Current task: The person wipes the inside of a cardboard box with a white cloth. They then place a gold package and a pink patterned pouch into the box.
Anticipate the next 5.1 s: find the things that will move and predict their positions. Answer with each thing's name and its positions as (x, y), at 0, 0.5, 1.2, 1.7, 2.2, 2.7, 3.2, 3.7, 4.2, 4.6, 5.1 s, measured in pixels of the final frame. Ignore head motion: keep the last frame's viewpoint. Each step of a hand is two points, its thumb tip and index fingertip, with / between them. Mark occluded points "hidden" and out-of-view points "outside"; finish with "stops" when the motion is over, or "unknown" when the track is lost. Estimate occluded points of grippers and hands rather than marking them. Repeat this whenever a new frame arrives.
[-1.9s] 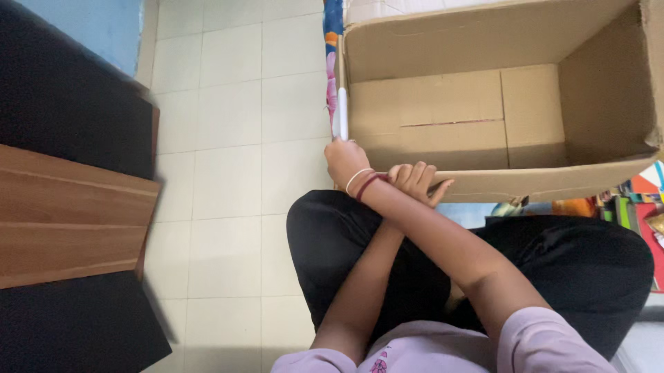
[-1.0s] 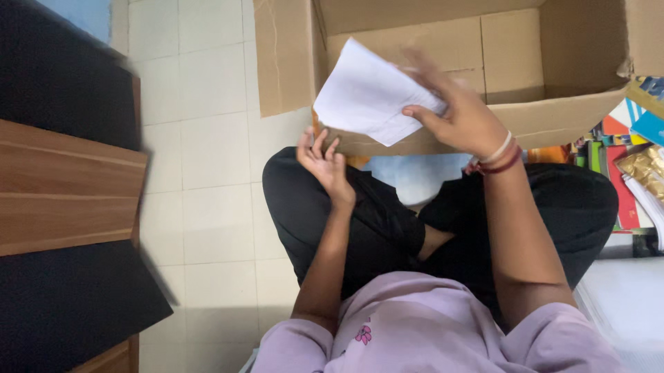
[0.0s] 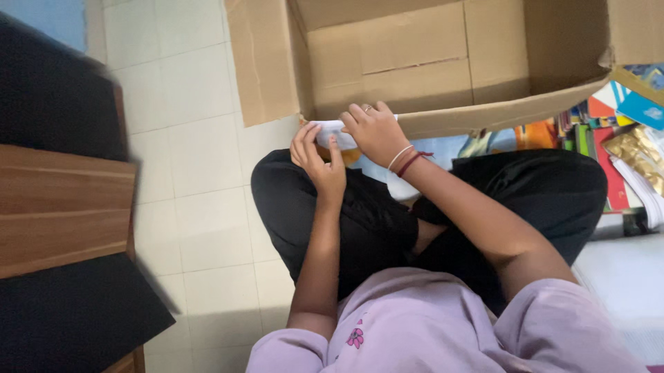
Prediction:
open cardboard box: (436, 57) (438, 61) (430, 56) (431, 56) (441, 54) (437, 44) (444, 35) (435, 17) (424, 10) (427, 8) (427, 5)
white paper-like wiping cloth: (337, 133) (418, 129) (522, 111) (521, 118) (465, 128) (348, 136) outside outside outside outside outside
left hand: (332, 137)/(320, 126) (361, 136)/(352, 118) (358, 132)/(349, 119) (385, 129)/(369, 117) (392, 133)/(381, 101) (354, 100)/(324, 60) (309, 61)/(272, 39) (310, 62)/(272, 38) (305, 63)/(272, 33) (293, 56)/(271, 36) (293, 59)/(276, 30)
right hand: (343, 130)/(348, 120) (424, 123)/(431, 114) (543, 101)/(552, 93) (535, 111)/(539, 100) (476, 121)/(482, 111) (347, 132)/(356, 127) outside outside outside outside outside

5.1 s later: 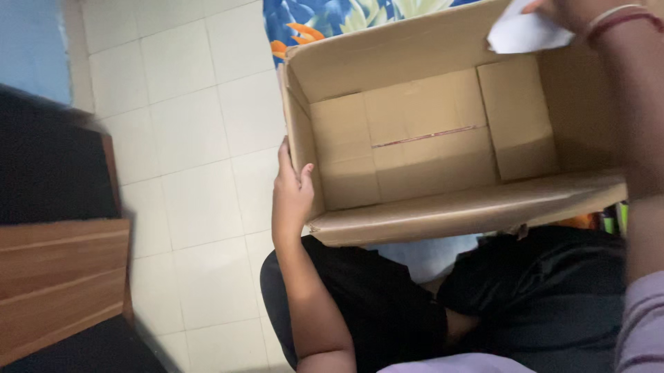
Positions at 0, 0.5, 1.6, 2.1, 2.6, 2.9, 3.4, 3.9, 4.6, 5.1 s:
open cardboard box: (451, 119) (444, 126) (422, 131) (421, 142) (408, 145) (416, 138) (422, 133) (416, 132) (436, 136) (444, 159)
white paper-like wiping cloth: (529, 29) (528, 32) hidden (279, 127) (293, 121) (279, 121) (282, 114) (299, 138) (311, 215) (351, 274)
left hand: (305, 165)/(285, 135) (307, 165)/(285, 139) (329, 169)/(278, 139) (272, 176)/(278, 144) (282, 187)/(284, 142) (283, 177)/(283, 144) (278, 162)/(267, 143) (261, 158)/(283, 139) (299, 164)/(287, 137) (299, 167)/(293, 139)
right hand: (527, 6)/(542, 4) (518, 19)/(536, 15) unknown

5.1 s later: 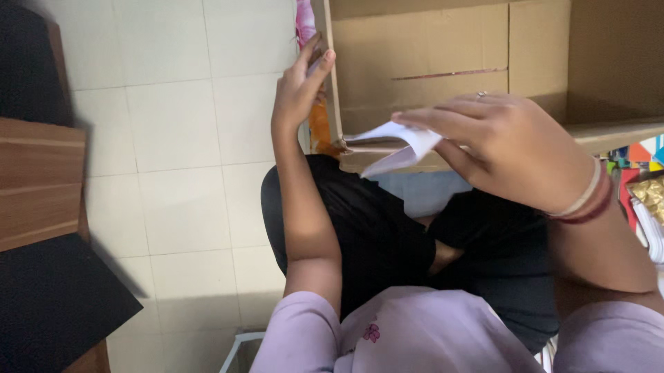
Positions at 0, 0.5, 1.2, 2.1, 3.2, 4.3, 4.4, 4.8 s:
open cardboard box: (482, 67) (480, 73) (485, 65) (474, 62) (504, 54) (499, 26) (502, 15) (496, 12)
white paper-like wiping cloth: (399, 145) (418, 171) (387, 158) (595, 128) (646, 50) outside outside outside
left hand: (329, 55)/(316, 34) (328, 60)/(315, 39) (341, 58)/(317, 33) (334, 49)/(315, 33) (470, 133)/(452, 115) (469, 125)/(442, 126) (470, 121)/(441, 122) (473, 124)/(446, 122)
right hand: (435, 142)/(397, 114) (470, 176)/(421, 139) (372, 164)/(380, 152) (577, 136)/(604, 120) outside outside outside unknown

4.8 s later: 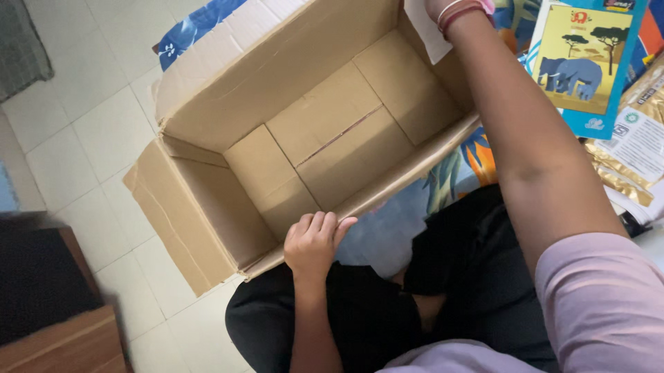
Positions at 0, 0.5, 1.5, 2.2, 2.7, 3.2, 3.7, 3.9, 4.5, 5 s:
open cardboard box: (322, 124) (317, 126) (345, 150) (342, 140) (341, 150) (337, 144) (318, 136) (312, 138) (317, 140) (324, 141)
white paper-like wiping cloth: (429, 27) (428, 34) (481, 113) (469, 86) (481, 59) (406, 45) (376, 79) (345, 96) (277, 144) (317, 201)
left hand: (355, 216)/(330, 226) (356, 211)/(328, 227) (366, 232)/(335, 237) (368, 231)/(341, 241) (370, 230)/(340, 241) (368, 232)/(339, 243) (362, 224)/(334, 241) (361, 223)/(332, 241) (369, 231)/(343, 235) (366, 230)/(337, 240)

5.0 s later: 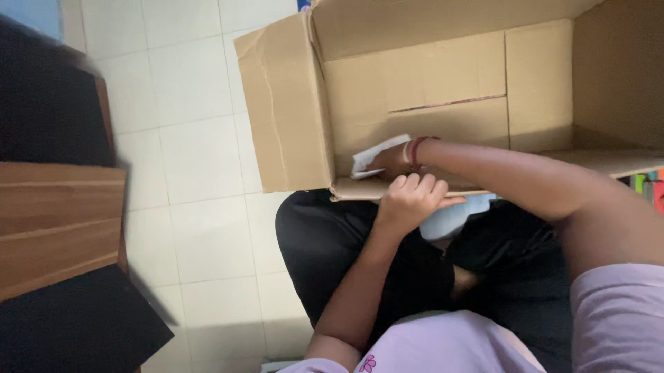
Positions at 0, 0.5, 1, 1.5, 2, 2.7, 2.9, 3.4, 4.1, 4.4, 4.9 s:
open cardboard box: (467, 93) (483, 99) (480, 96) (484, 86) (480, 94) (477, 82) (473, 85) (485, 94) (487, 97) (492, 104) (531, 137)
white paper-like wiping cloth: (376, 155) (476, 156) (519, 86) (583, 57) (502, 160) (351, 152) (335, 60) (418, 75) (610, 110) (529, 162) (502, 163)
left hand: (462, 197)/(429, 195) (460, 197)/(426, 196) (460, 193)/(426, 193) (462, 190)/(427, 192) (463, 193)/(434, 179) (466, 196)/(462, 148) (466, 197)/(457, 146) (465, 198)/(456, 145) (452, 191)/(425, 173) (450, 188)/(417, 184) (501, 272)/(491, 269)
right hand: (409, 170)/(393, 164) (520, 149)/(512, 144) (539, 81)/(534, 78) (563, 92)/(577, 60) (511, 165)/(516, 163) (355, 112)/(348, 115) (349, 46)/(340, 47) unknown

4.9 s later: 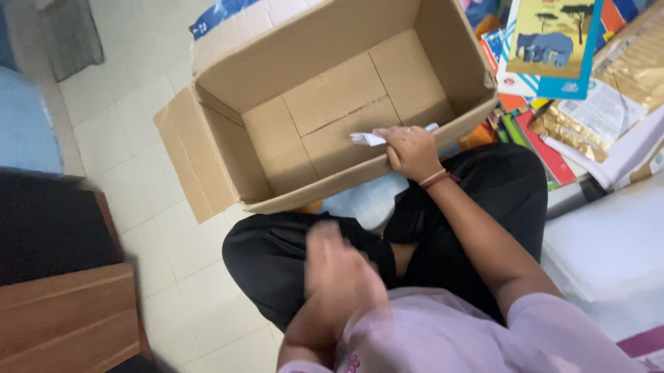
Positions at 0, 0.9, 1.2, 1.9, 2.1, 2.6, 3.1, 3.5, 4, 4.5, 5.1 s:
left hand: (376, 215)/(366, 215) (350, 229)/(342, 207) (325, 230)/(320, 201) (306, 230)/(302, 186) (303, 231)/(300, 180) (359, 146)/(324, 110) (357, 144)/(314, 115) (356, 145)/(318, 119) (355, 145)/(319, 122) (355, 146)/(319, 123) (355, 147)/(323, 127)

